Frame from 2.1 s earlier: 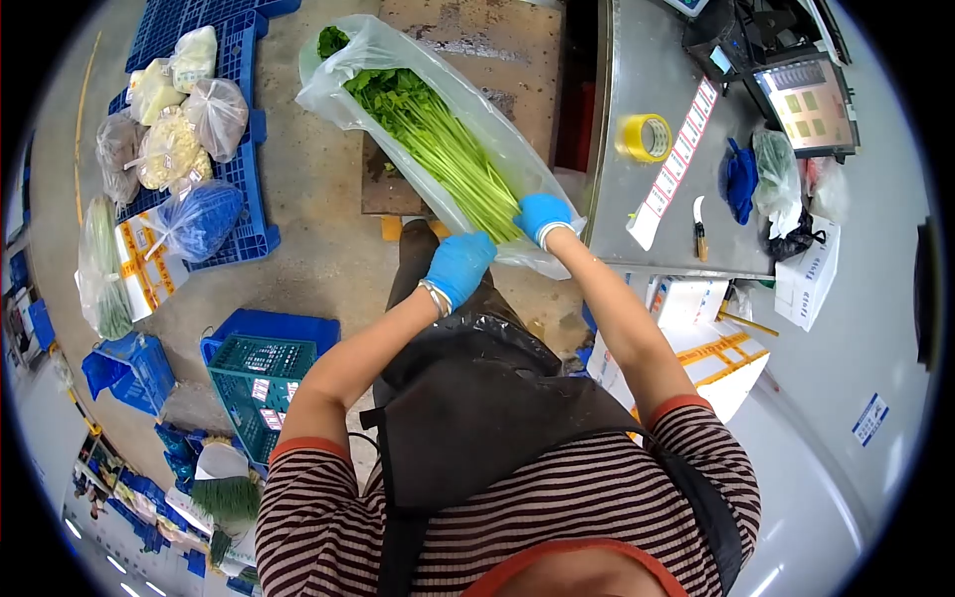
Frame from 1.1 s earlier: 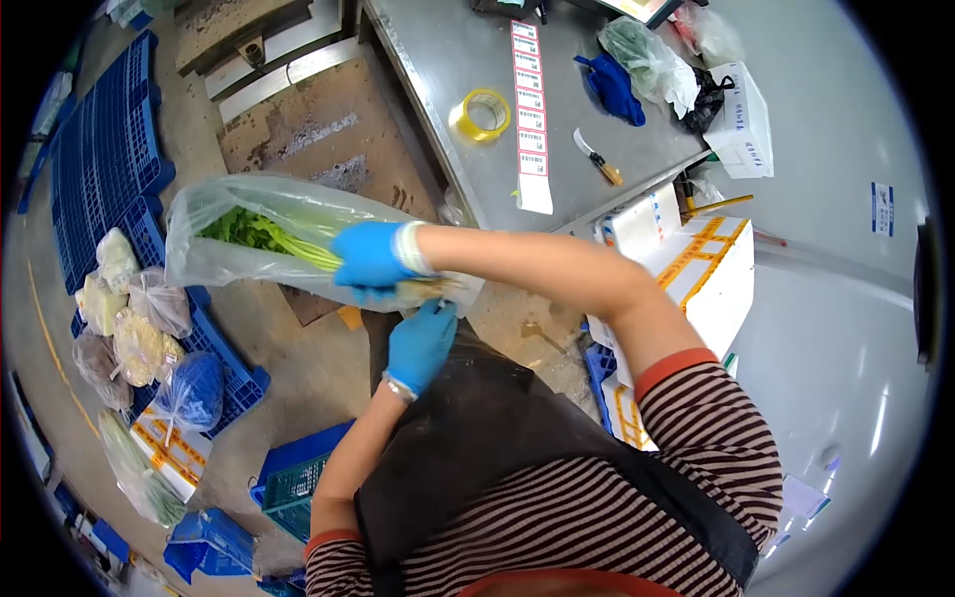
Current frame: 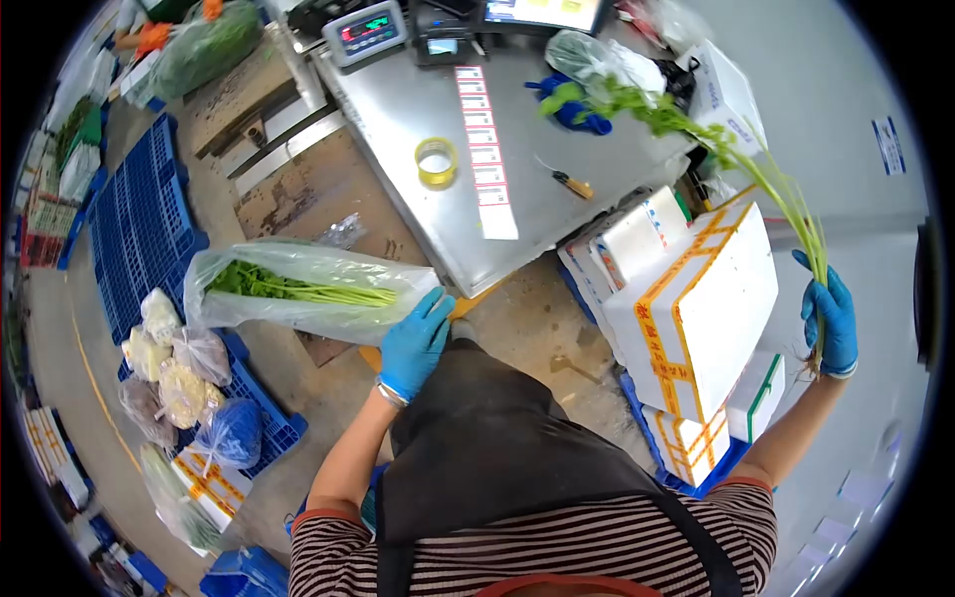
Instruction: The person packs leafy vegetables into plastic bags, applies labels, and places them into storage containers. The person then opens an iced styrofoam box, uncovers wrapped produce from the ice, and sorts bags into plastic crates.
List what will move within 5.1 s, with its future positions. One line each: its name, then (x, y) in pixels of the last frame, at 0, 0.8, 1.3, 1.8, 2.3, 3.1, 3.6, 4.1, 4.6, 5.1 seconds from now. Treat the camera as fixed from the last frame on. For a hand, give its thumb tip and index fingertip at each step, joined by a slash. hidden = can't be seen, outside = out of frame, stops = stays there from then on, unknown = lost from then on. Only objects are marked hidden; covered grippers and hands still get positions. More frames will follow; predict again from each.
clear plastic bag of celery: (310, 293) (342, 291) (299, 293) (303, 300) (269, 298) (317, 288) (320, 285) (305, 292) (273, 299) (201, 297)
long thin celery stalk: hidden hidden hidden hidden (312, 303) (510, 244) (818, 237) (723, 307) hidden hidden
left hand: (447, 323)/(451, 300) (462, 347)/(467, 322) (376, 352)/(376, 340) (364, 355)/(368, 351) (365, 341)/(354, 333) (337, 299)/(319, 277) (335, 307)/(319, 292) (313, 346)/(292, 327) (169, 301)/(173, 298) (132, 327)/(141, 301)
right hand: (813, 283)/(800, 258) (714, 272)/(726, 264) (345, 300)/(346, 297) (399, 306)/(404, 298) (343, 315)/(351, 303) (709, 273)/(694, 260) (813, 365)/(808, 346) (714, 312)/(734, 309) (358, 304)/(359, 301) (272, 321)/(269, 308)

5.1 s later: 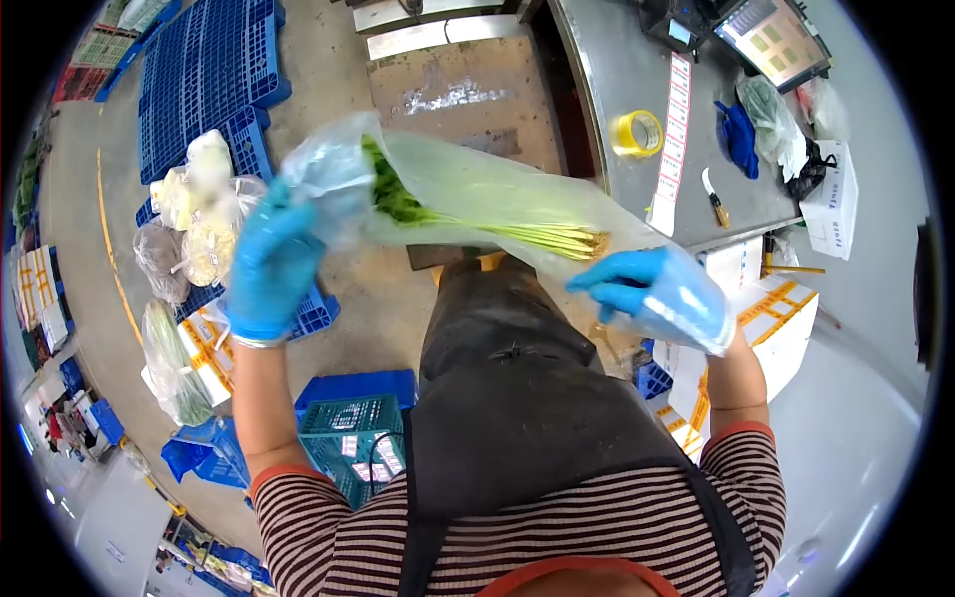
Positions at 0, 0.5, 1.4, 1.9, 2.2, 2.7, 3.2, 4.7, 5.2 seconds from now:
clear plastic bag of celery: (470, 201) (452, 213) (443, 215) (449, 199) (461, 193) (466, 187) (473, 199) (484, 186) (484, 186)
strip of barcode labels: (675, 142) (675, 142) (675, 142) (675, 142) (675, 142) (675, 142) (675, 142) (669, 162) (669, 180)
single barcode label: hidden hidden hidden hidden hidden hidden hidden (704, 115) (703, 142)
left hand: (304, 208)/(324, 163) (491, 249)/(487, 214) (502, 244)/(517, 183) (494, 209)/(492, 188) (487, 224)/(488, 220) (456, 206)/(439, 168) (483, 246)/(470, 241) (692, 125)/(689, 120) (706, 143)/(706, 133)
right hand: (604, 290)/(584, 264) (479, 273)/(473, 253) (507, 263)/(499, 252) (503, 197)/(504, 186) (519, 171)/(517, 162) (499, 169)/(469, 162) (483, 182)/(480, 179) (735, 160)/(729, 155) (720, 135)/(714, 134)

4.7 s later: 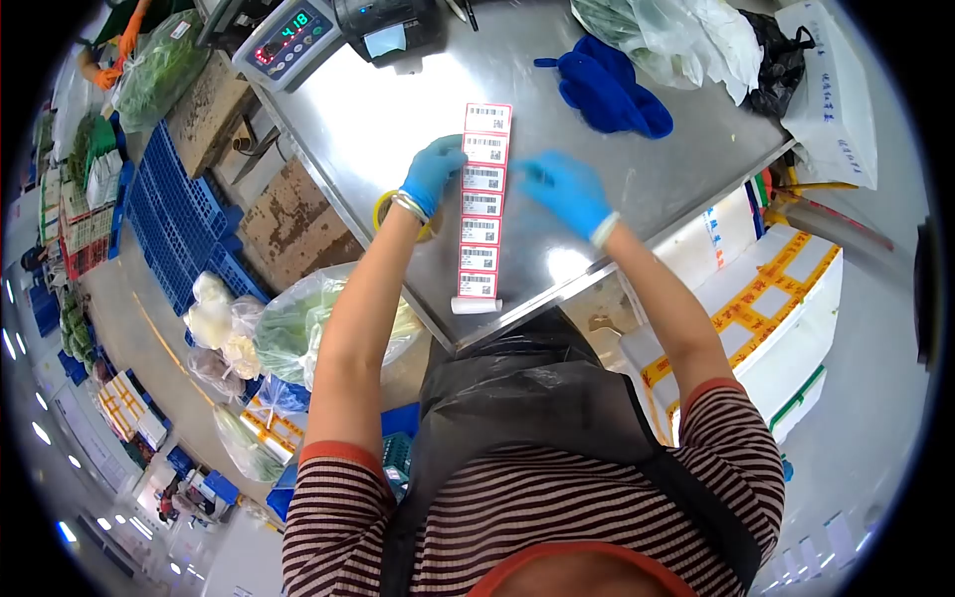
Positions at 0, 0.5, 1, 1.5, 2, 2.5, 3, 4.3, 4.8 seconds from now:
clear plastic bag of celery: (310, 322) (310, 322) (310, 322) (323, 353) (318, 354) (282, 396) (233, 448) (238, 443) hidden
strip of barcode labels: (482, 204) (468, 245) (482, 226) stops
single barcode label: (488, 118) (504, 159) (527, 95) (301, 297) (295, 333) (291, 369) hidden hidden hidden
left hand: (464, 156)/(468, 143) (480, 180)/(486, 156) (355, 247)/(315, 222) (356, 391)/(345, 382) (357, 384)/(348, 378) (312, 418)/(309, 407) (240, 455)/(241, 449) (254, 447)/(254, 447) (274, 399)/(266, 385)
right hand: (521, 190)/(520, 178) (501, 150)/(499, 148) (518, 124)/(520, 106) (298, 315)/(296, 311) (315, 323)/(307, 310) (365, 313)/(357, 294) (299, 374)/(300, 359) (313, 429)/(323, 419) (394, 442)/(403, 433)

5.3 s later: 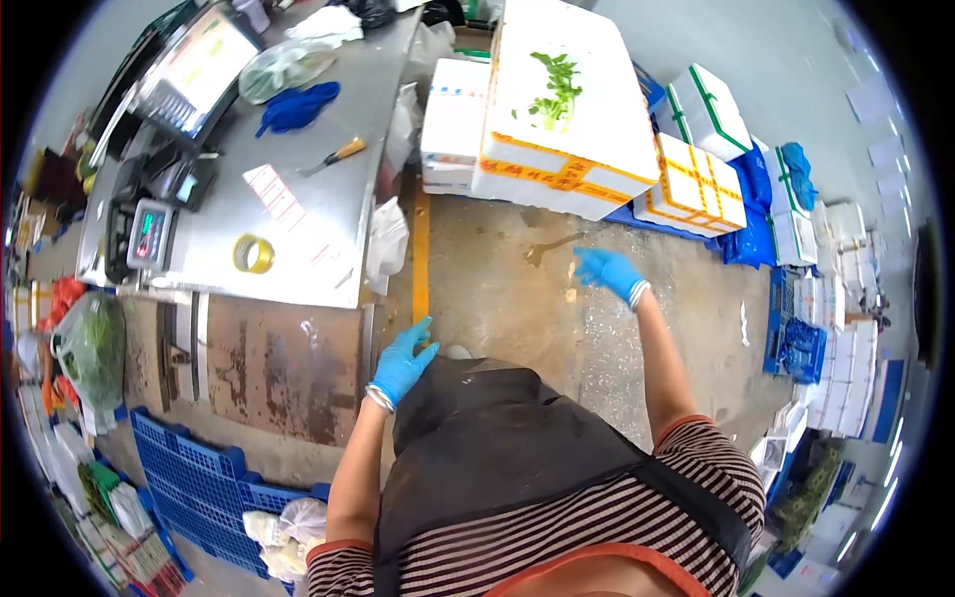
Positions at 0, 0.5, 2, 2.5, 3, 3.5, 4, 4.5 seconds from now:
bunch of celery stalks: hidden (543, 108) (644, 62) (571, 81) outside (336, 104) (389, 62) (464, 27)
left hand: (432, 348)/(424, 319) (376, 250)/(371, 235) (556, 132)/(556, 141) (583, 72)/(589, 86) outside (338, 126)/(344, 126) (401, 37)/(402, 40) (481, 3)/(480, 2)
right hand: (585, 256)/(577, 253) (583, 111)/(577, 121) (640, 73)/(637, 74) (570, 107)/(582, 104) (566, 73)/(566, 56) (560, 120)/(557, 109) (533, 54)/(528, 48) (500, 41)/(500, 44)

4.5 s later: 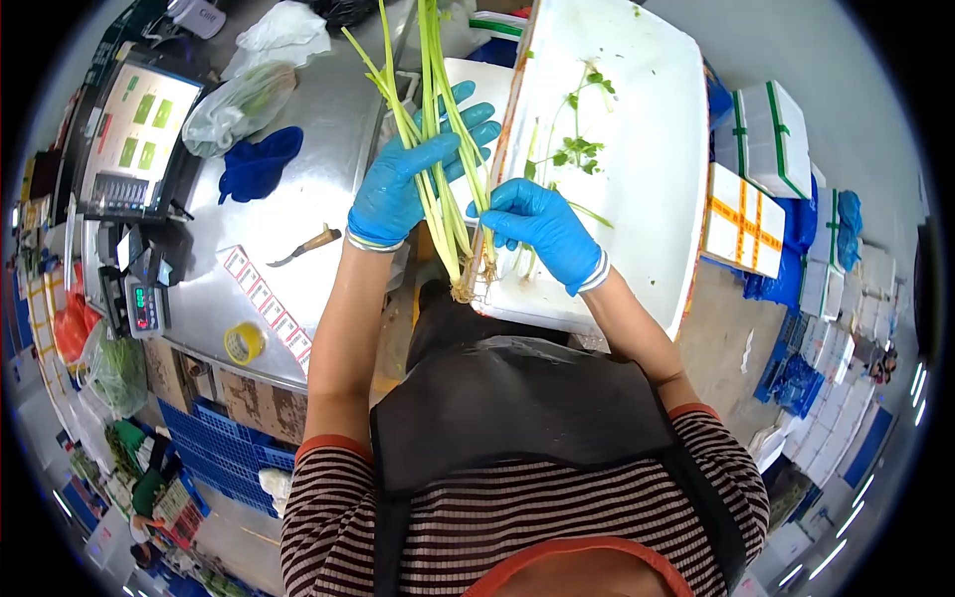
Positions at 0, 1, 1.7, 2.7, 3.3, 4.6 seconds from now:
bunch of celery stalks: (436, 142) (285, 167) (303, 177) stops
open styrofoam box with orange tape: (597, 164) (597, 164) (598, 185) (592, 189) (666, 286) (700, 437)
leafy celery scraps: (570, 157) (570, 157) (562, 167) (571, 235) (642, 534) outside
left hand: (453, 138)/(463, 95) (311, 216)/(309, 193) (532, 204)/(497, 160) (521, 217)/(502, 174) (584, 326)/(600, 273) (711, 461)/(706, 451)
right hand: (486, 217)/(489, 212) (596, 193)/(609, 177) (580, 145)/(571, 141) (577, 249)/(567, 229) (613, 533)/(632, 520) outside/(605, 596)

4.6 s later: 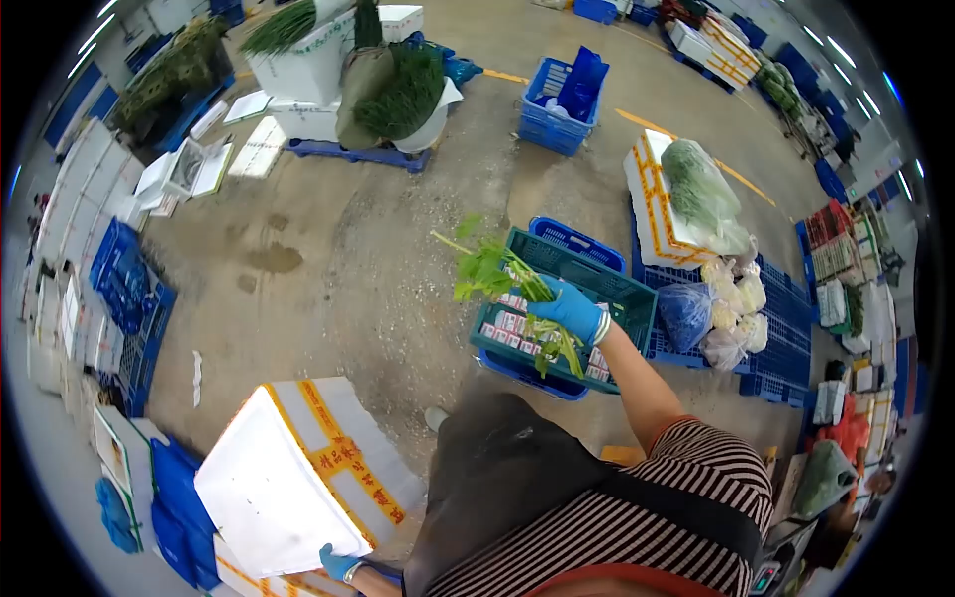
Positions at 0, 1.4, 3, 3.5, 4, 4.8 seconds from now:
open styrofoam box with orange tape: (306, 478) (260, 333) hidden hidden hidden hidden
white paper scrap: (197, 378) (197, 378) (121, 386) hidden hidden hidden
left hand: (324, 542)/(327, 535) (257, 340)/(258, 342) (283, 370)/(303, 385) (397, 406)/(418, 403) (457, 544)/(471, 540) outside
right hand: (529, 304)/(518, 280) (390, 142)/(388, 149) (109, 372)/(109, 370) (318, 520)/(328, 516) (312, 532)/(311, 530) outside

